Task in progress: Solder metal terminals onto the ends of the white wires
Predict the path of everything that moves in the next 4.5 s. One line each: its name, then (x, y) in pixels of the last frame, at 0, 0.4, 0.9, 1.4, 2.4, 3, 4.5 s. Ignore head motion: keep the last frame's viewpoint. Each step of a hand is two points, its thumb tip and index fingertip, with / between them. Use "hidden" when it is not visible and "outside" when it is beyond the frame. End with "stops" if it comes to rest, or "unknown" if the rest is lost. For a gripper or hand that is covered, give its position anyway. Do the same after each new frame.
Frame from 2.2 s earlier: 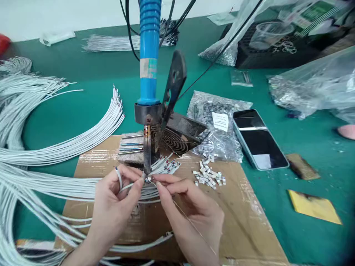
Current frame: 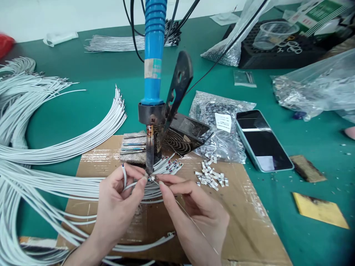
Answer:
thin solder wire: (192, 220) (191, 220) (192, 219) (192, 220) (189, 235) (198, 245) (206, 244)
white wire: (132, 185) (132, 186) (132, 186) (132, 185) (147, 209) (150, 219) (156, 236)
white wire: (125, 177) (124, 177) (124, 177) (124, 176) (131, 207) (131, 213) (141, 229)
small metal terminal: (153, 178) (152, 178) (152, 178) (152, 178) (155, 202) (155, 210) (160, 221)
left hand: (148, 178)/(145, 183) (146, 176)/(145, 183) (146, 176)/(145, 182) (142, 175)/(142, 183) (146, 201)/(147, 209) (154, 212)/(147, 217) (161, 230)/(148, 238)
right hand: (162, 186)/(163, 197) (161, 186)/(162, 197) (160, 186)/(162, 196) (160, 186)/(161, 197) (161, 195)/(159, 206) (159, 198)/(159, 214) (157, 209)/(164, 226)

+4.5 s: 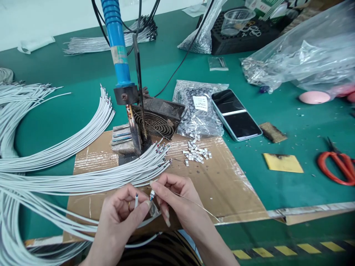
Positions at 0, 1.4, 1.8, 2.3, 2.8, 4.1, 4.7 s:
thin solder wire: (191, 202) (239, 211) (220, 203) (200, 204) (192, 217) (189, 222) (193, 214)
white wire: (149, 203) (161, 238) (148, 229) stops
white wire: (136, 202) (145, 222) (138, 199) (136, 198) (129, 209) (130, 207) (127, 207)
small metal terminal: (153, 194) (176, 231) hidden hidden hidden hidden hidden
small metal terminal: hidden hidden (183, 166) (163, 180) (147, 200) (147, 198) (144, 196)
left hand: (153, 198)/(145, 210) (154, 226)/(160, 236) (140, 197)/(140, 207) (140, 191)/(142, 202) (144, 198)/(141, 215) (148, 198)/(145, 202) (144, 197)/(140, 201)
right hand: (148, 183)/(158, 199) (197, 164)/(193, 164) (184, 166)/(186, 169) (165, 181)/(163, 183) (146, 199)/(141, 200) (148, 199)/(140, 196) (153, 189)/(147, 189)

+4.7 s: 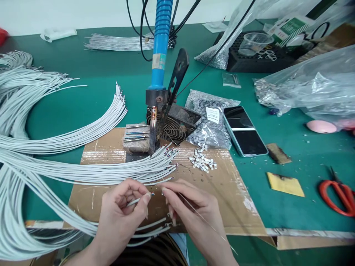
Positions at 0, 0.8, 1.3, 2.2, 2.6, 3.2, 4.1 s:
thin solder wire: (202, 217) (195, 223) (198, 215) (196, 228) (202, 225) (199, 216) (192, 223)
small metal terminal: (153, 194) (156, 198) (154, 195) (156, 201) (157, 199) stops
left hand: (153, 195)/(148, 198) (153, 194)/(150, 198) (156, 194)/(146, 201) (161, 195)/(146, 205) (161, 198)/(148, 205) (157, 193)/(148, 198) (159, 192)/(150, 200)
right hand: (163, 189)/(156, 188) (154, 193)/(148, 196) (158, 192)/(154, 186) (162, 204)/(148, 197) (168, 200)/(157, 196) (159, 193)/(153, 191) (158, 197)/(152, 198)

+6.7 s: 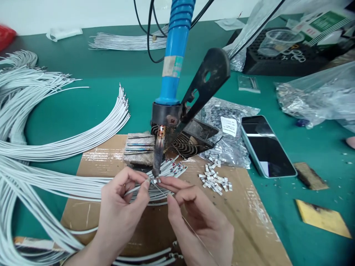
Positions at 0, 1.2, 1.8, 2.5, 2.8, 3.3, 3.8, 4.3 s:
thin solder wire: (187, 222) (194, 222) (193, 223) (197, 224) stops
left hand: (151, 184)/(147, 188) (151, 177)/(150, 182) (150, 177)/(150, 182) (152, 182)/(149, 186) (151, 182)/(148, 187) (149, 180)/(149, 186) (149, 178)/(149, 184) (151, 176)/(149, 182)
right hand: (170, 194)/(170, 208) (172, 190)/(175, 205) (170, 190)/(173, 205) (171, 187)/(174, 204) (172, 188)/(174, 205) (171, 191)/(174, 209) stops

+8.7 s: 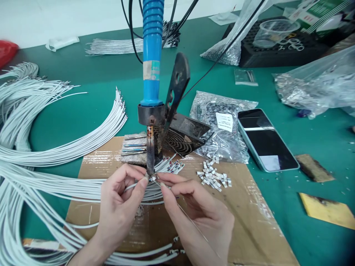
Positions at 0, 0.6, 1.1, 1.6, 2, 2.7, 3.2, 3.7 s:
white wire: (131, 187) (131, 187) (131, 189) (131, 190) (130, 191) (127, 235) outside outside
yellow sponge: (327, 211) (327, 211) (327, 211) (327, 211) (327, 211) (323, 209) (175, 184) (147, 190)
right hand: (164, 186)/(166, 201) (162, 186)/(164, 200) (163, 185)/(166, 201) (163, 184)/(166, 199) (161, 185)/(164, 201) (334, 211)/outside (178, 184)/(187, 178) (161, 191)/(158, 188)

